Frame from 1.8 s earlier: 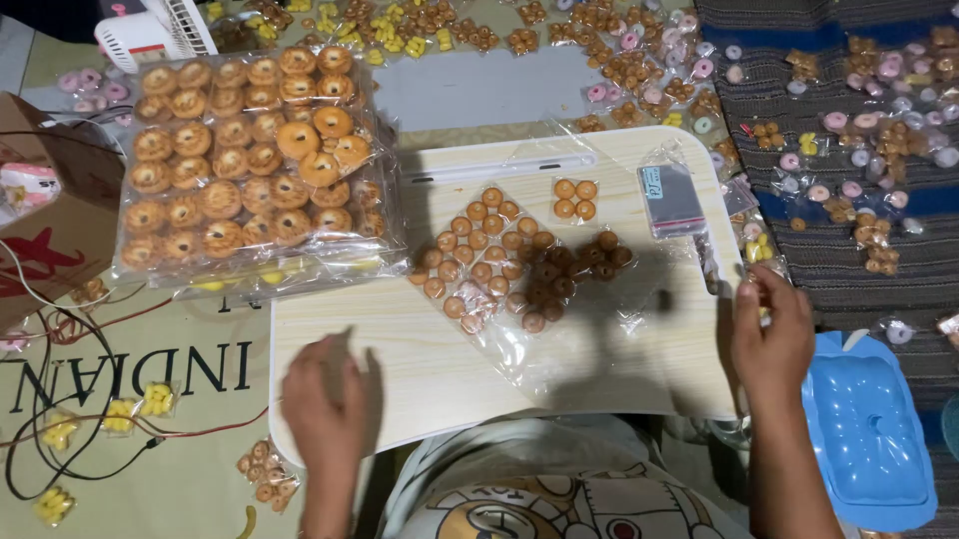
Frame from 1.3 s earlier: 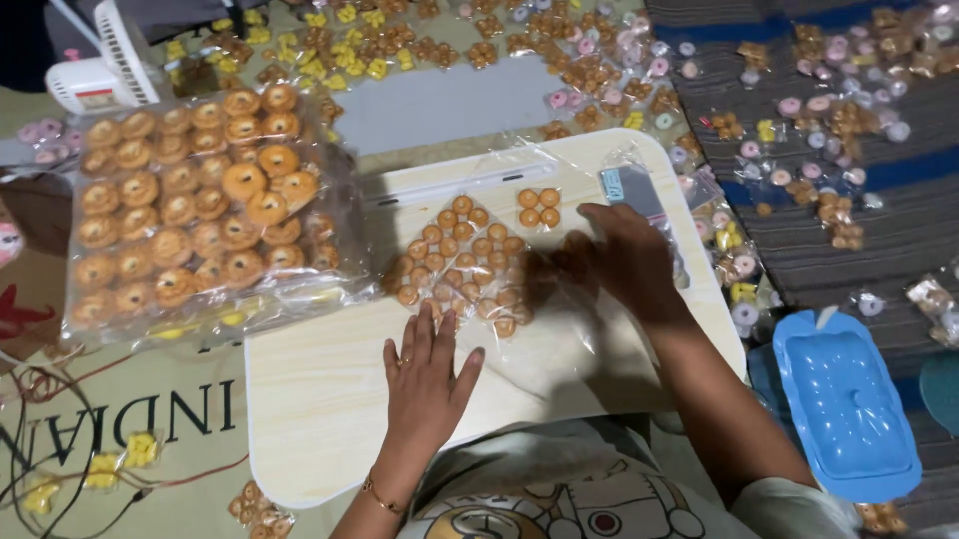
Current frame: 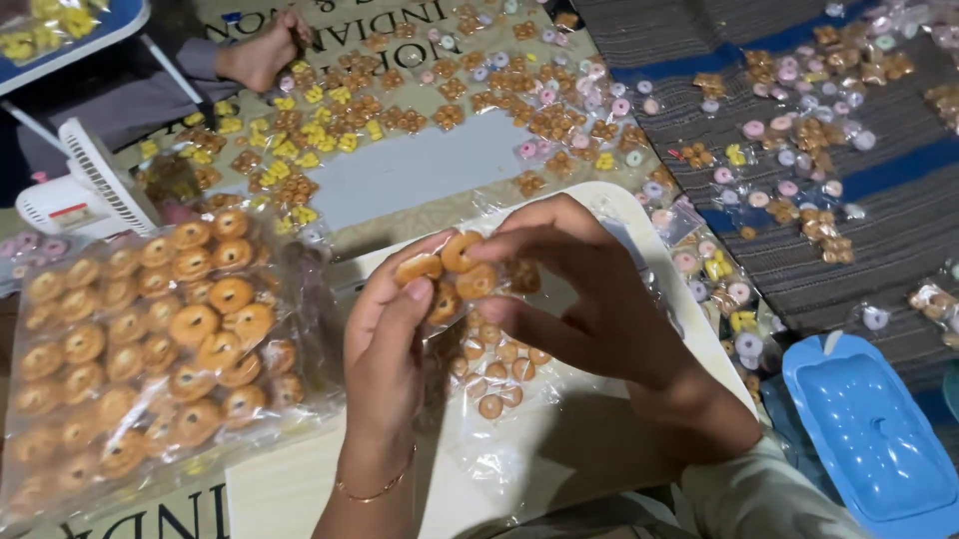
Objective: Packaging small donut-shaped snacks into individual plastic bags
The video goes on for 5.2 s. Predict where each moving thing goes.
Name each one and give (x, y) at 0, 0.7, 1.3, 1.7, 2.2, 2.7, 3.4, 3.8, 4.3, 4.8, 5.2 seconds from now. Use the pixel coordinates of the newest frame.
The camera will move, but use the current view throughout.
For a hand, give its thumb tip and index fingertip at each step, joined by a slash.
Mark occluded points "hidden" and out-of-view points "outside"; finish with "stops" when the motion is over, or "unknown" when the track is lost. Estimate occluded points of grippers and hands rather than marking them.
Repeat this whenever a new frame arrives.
small clear packet of four brown donut snacks: (447, 275) (436, 278) (449, 254) (475, 252) (462, 236) (489, 234) (500, 237) (499, 245) (488, 245) (492, 256) (487, 266)
left hand: (428, 283)/(446, 240) (436, 299)/(422, 282) (451, 275)/(449, 249) (443, 279)/(473, 242) (457, 264)/(471, 243) (448, 264)/(459, 213) (501, 288)/(438, 204) (493, 287)/(443, 206) (474, 273)/(421, 211) (453, 268)/(443, 251) (454, 271)/(437, 242)
right hand: (490, 306)/(480, 252) (492, 263)/(481, 241) (498, 257)/(491, 227) (502, 270)/(514, 171) (510, 247)/(508, 166) (495, 260)/(504, 162) (499, 267)/(505, 166) (504, 274)/(495, 178) (492, 276)/(489, 190) (493, 280)/(488, 182) (487, 295)/(488, 190)

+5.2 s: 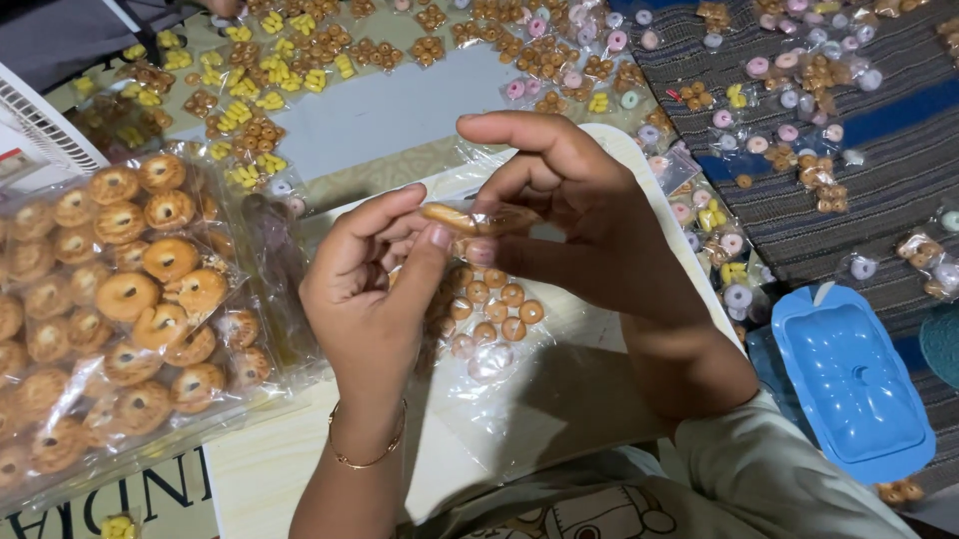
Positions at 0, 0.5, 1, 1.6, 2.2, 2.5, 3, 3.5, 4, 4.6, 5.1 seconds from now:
small clear packet of four brown donut snacks: (475, 223) (490, 222) (489, 201) (488, 249) (533, 372) (537, 405) (646, 352) (638, 317) (641, 323) (638, 317) (631, 317)
left hand: (437, 230)/(415, 196) (488, 270)/(428, 189) (479, 247)/(424, 169) (476, 289)/(457, 281) (530, 402)/(515, 381) (529, 428)/(520, 413) (499, 462)/(464, 398) (470, 370)/(443, 318) (481, 377)/(443, 318) (519, 426)/(492, 370) (515, 425)/(491, 374)
right hand: (476, 258)/(475, 131) (493, 258)/(479, 129) (495, 245)/(483, 129) (493, 291)/(477, 206) (539, 365)/(529, 330) (542, 406)/(530, 365) (665, 350)/(657, 299) (630, 335)/(632, 316) (636, 339)/(640, 317) (626, 350)/(647, 307) (625, 348)/(633, 324)

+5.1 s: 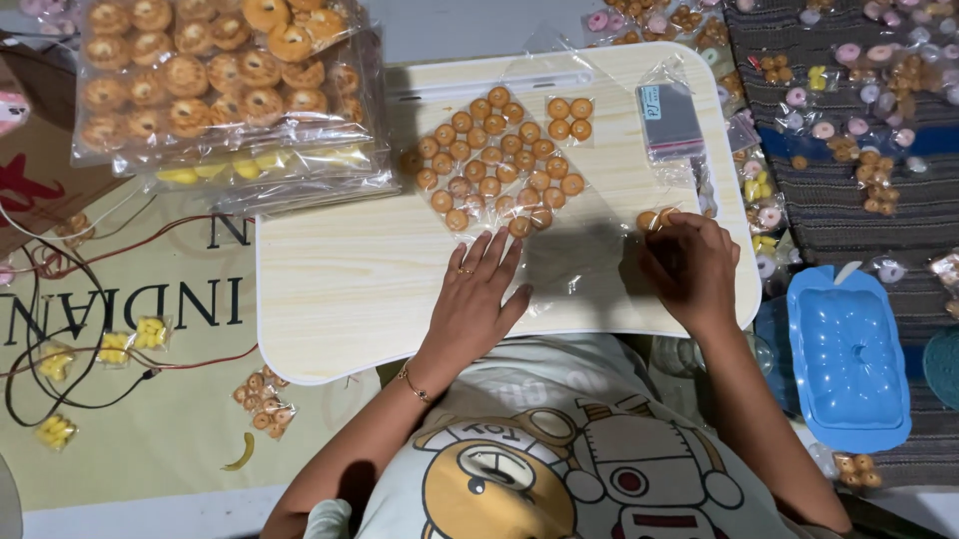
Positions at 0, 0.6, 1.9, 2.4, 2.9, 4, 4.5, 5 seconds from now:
small clear packet of four brown donut snacks: (659, 231) (654, 247) (528, 304) (516, 279) (495, 266) (482, 265) (488, 261) (480, 264)
left hand: (530, 292)/(518, 244) (523, 291)/(521, 280) (498, 279)/(498, 281) (480, 237)/(482, 212) (478, 246)/(485, 202) (473, 241)/(488, 211) stops
right hand: (645, 259)/(659, 237) (649, 265)/(652, 258) (538, 305)/(530, 293) (537, 278)/(530, 258) (521, 269)/(525, 267) (476, 267)/(471, 262) (484, 283)/(459, 261) (481, 275)/(470, 268)

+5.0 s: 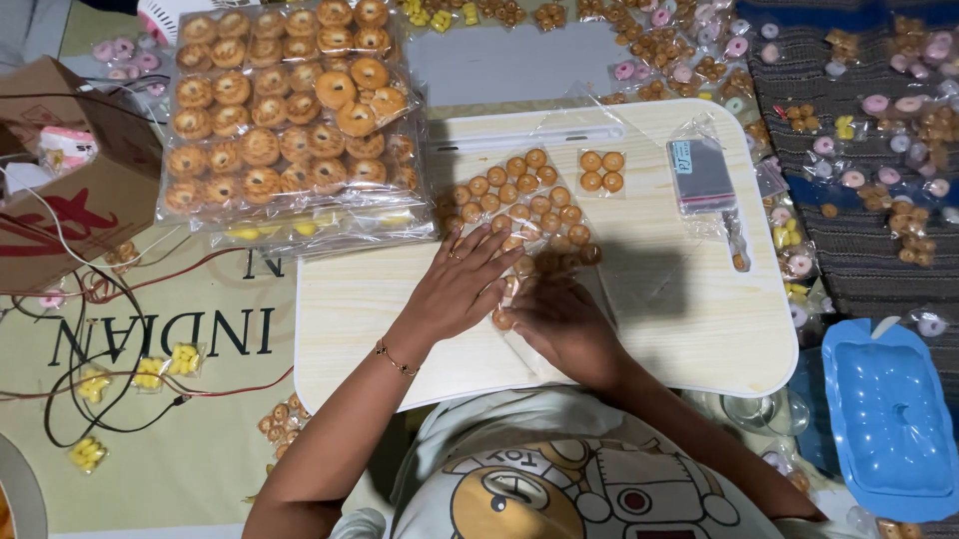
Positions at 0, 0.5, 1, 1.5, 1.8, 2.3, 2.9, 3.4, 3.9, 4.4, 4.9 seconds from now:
small clear packet of four golden ring cookies: (363, 96) (363, 96) (363, 96) (363, 96) (363, 96) (363, 96) (684, 216) (720, 169) (684, 175) stops
left hand: (503, 285)/(522, 255) (504, 284)/(522, 251) (511, 292)/(528, 256) (514, 299)/(527, 258) (513, 298)/(528, 258) (512, 300)/(524, 262) (512, 298)/(522, 265) (511, 298)/(528, 256) (523, 290)/(540, 249) (549, 292)/(564, 251) (542, 288)/(562, 253)
right hand: (515, 322)/(504, 314) (519, 310)/(505, 299) (531, 299)/(528, 285) (537, 293)/(532, 266) (530, 329)/(545, 268) (425, 77)/(434, 129) (711, 194)/(710, 208) (756, 192)/(754, 199) (618, 361)/(607, 341) (600, 334)/(607, 347) (587, 327)/(586, 305)

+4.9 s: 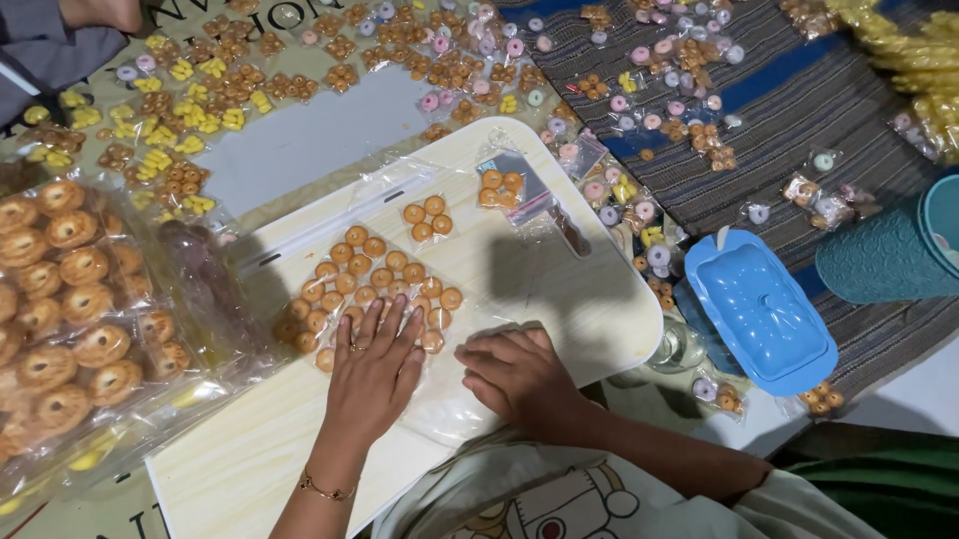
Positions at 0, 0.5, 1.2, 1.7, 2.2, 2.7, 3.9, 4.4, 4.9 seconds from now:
left hand: (417, 356)/(422, 313) (377, 336)/(376, 296) (393, 342)/(392, 303) (409, 353)/(412, 309) (418, 355)/(415, 310) (420, 354)/(423, 319) (430, 363)/(422, 345) (427, 364)/(424, 344) (373, 319)/(344, 288)
right hand: (467, 379)/(458, 358) (454, 385)/(436, 343) (419, 421)/(396, 386) (420, 409)/(406, 356) (423, 377)/(421, 315) (431, 394)/(420, 328) (380, 311)/(365, 267) stops

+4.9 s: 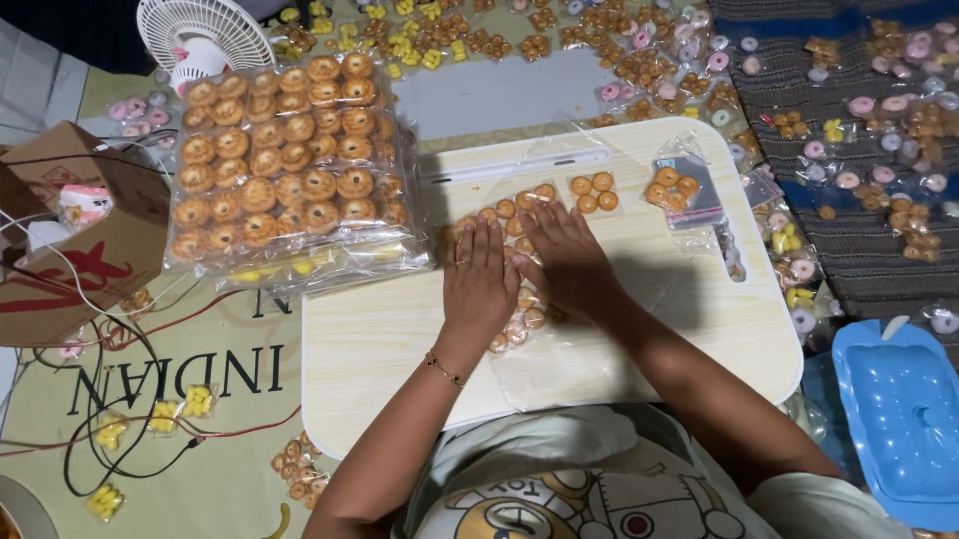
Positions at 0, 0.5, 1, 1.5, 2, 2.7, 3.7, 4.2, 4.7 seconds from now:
left hand: (514, 264)/(497, 229) (522, 271)/(494, 228) (510, 262)/(490, 219) (518, 272)/(500, 231) (517, 267)/(495, 224) (506, 239)/(481, 199) (518, 266)/(496, 227) (509, 244)/(492, 209) (504, 246)/(493, 211)
right hand: (514, 260)/(520, 213) (520, 240)/(527, 212) (518, 262)/(512, 221) (520, 246)/(517, 214) (521, 236)/(511, 203) (528, 222)/(520, 186) (523, 260)/(519, 208) (520, 231)/(518, 193) (513, 240)/(503, 202)

